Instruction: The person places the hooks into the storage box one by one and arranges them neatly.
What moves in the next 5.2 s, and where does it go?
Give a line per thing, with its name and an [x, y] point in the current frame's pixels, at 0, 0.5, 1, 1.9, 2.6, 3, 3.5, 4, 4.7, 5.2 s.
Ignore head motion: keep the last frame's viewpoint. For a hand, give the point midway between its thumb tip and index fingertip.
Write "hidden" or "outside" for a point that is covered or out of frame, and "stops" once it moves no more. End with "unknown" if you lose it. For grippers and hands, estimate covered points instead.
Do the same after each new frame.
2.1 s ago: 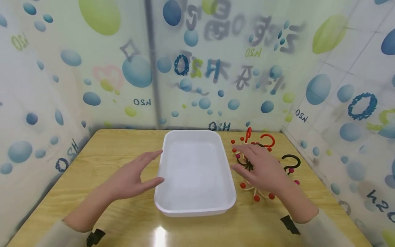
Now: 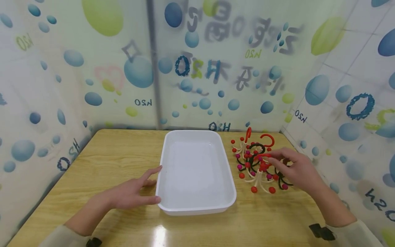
cream multi-prong hanger with red hook and ball tips: [259, 174] [239, 158] [210, 149] [181, 145] stops
black multi-prong hanger with magenta ball tips: [281, 178] [281, 178] [281, 178] [281, 178] [281, 178] [281, 178] [281, 178] [281, 178] [281, 178] [280, 170]
right hand: [265, 159] [242, 143] [209, 133] [182, 132] [184, 129] [197, 125] [221, 134] [253, 140] [290, 153] [291, 158]

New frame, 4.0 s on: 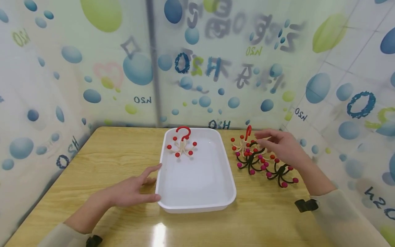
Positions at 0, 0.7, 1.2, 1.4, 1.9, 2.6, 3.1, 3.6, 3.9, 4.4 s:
black multi-prong hanger with magenta ball tips: [281, 172] [281, 172] [282, 170] [282, 170] [287, 170] [278, 171] [241, 159] [212, 143] [205, 141] [203, 145]
right hand: [253, 138] [290, 151] [291, 156] [292, 157] [295, 158] [285, 154] [250, 142] [220, 129] [210, 129] [206, 132]

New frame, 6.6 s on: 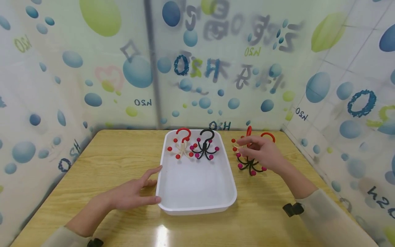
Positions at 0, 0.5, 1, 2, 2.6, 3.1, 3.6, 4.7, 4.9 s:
black multi-prong hanger with magenta ball tips: [251, 162] [251, 162] [252, 158] [251, 156] [242, 155] [217, 153] [193, 152] [180, 160] [180, 161]
right hand: [235, 147] [259, 142] [260, 146] [259, 146] [250, 144] [225, 140] [197, 140] [183, 148] [183, 149]

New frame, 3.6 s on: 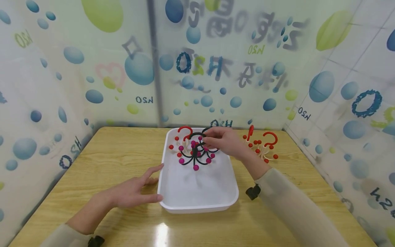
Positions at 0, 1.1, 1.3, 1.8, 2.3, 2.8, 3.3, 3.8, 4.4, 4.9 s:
black multi-prong hanger with magenta ball tips: [196, 151] [182, 158] stops
right hand: [199, 138] [184, 146] [185, 147] [185, 147] [192, 144] [213, 149] [234, 156] [260, 146] [278, 133] [271, 137]

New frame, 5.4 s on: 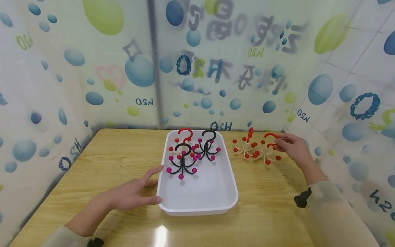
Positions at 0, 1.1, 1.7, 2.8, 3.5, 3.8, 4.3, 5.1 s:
cream multi-prong hanger with red hook and ball tips: [266, 151] [255, 153] [219, 154] [207, 162] stops
right hand: [272, 138] [263, 137] [226, 139] [209, 149] [210, 148] [212, 148] [226, 148] [255, 132]

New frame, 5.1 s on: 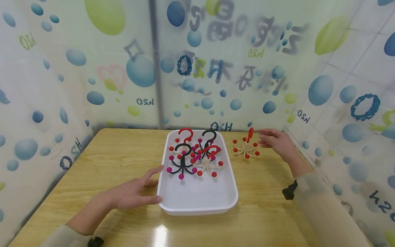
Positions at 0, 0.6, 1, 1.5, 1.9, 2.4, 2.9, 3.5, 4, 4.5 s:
cream multi-prong hanger with red hook and ball tips: [246, 146] [243, 144] [244, 145] [246, 145] [249, 147] [231, 164] [207, 174] [201, 179] [199, 183] [199, 183]
right hand: [256, 133] [248, 129] [251, 132] [257, 135] [266, 135] [252, 148] [221, 159] [211, 164] [204, 168] [205, 168]

